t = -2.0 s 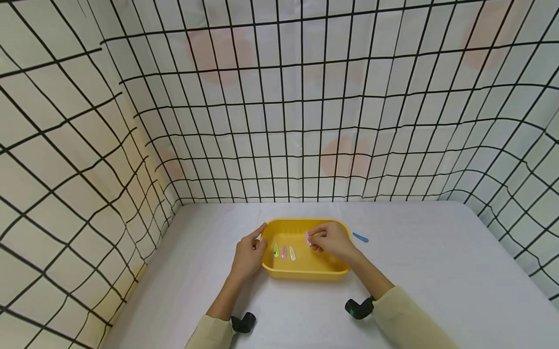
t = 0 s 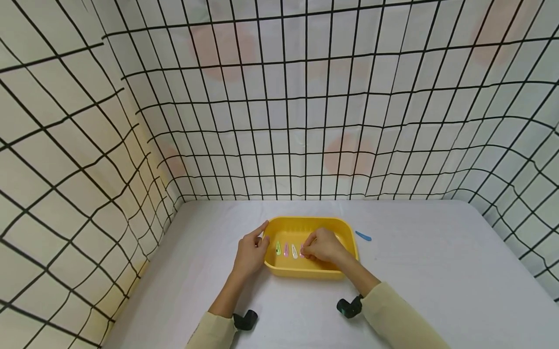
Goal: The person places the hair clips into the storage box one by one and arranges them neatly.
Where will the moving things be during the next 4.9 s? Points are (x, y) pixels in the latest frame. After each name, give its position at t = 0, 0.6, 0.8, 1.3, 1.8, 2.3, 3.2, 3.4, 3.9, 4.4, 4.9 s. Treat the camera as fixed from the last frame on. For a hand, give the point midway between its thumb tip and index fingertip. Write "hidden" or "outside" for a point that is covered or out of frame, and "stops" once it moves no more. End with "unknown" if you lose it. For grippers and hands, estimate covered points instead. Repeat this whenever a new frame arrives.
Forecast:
right hand: (306, 250) (317, 240) (325, 235) (349, 228) (368, 233) (373, 236) (369, 239) (368, 239) (373, 238) stops

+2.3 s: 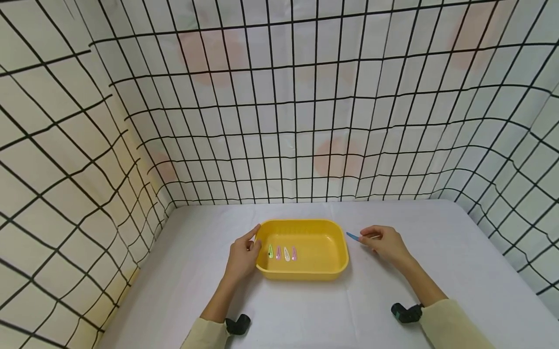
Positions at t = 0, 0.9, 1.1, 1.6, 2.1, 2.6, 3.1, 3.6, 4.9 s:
blue hair clip: (355, 238) (356, 234) (357, 234) (360, 232) (361, 234) (360, 234) (355, 231) (344, 230) (306, 241)
right hand: (363, 236) (359, 239) (358, 239) (364, 238) (366, 237) (365, 236) (358, 230) (347, 229) (311, 239)

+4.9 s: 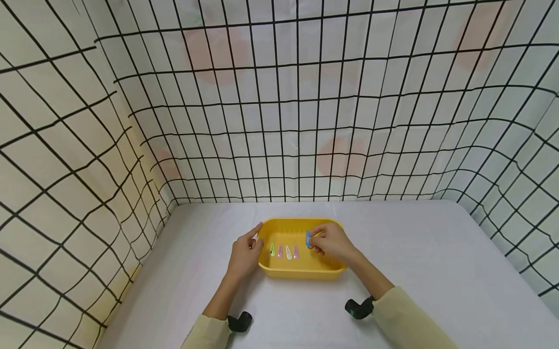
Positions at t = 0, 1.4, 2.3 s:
blue hair clip: (308, 239) (302, 252) (302, 253)
right hand: (313, 238) (307, 252) (307, 252)

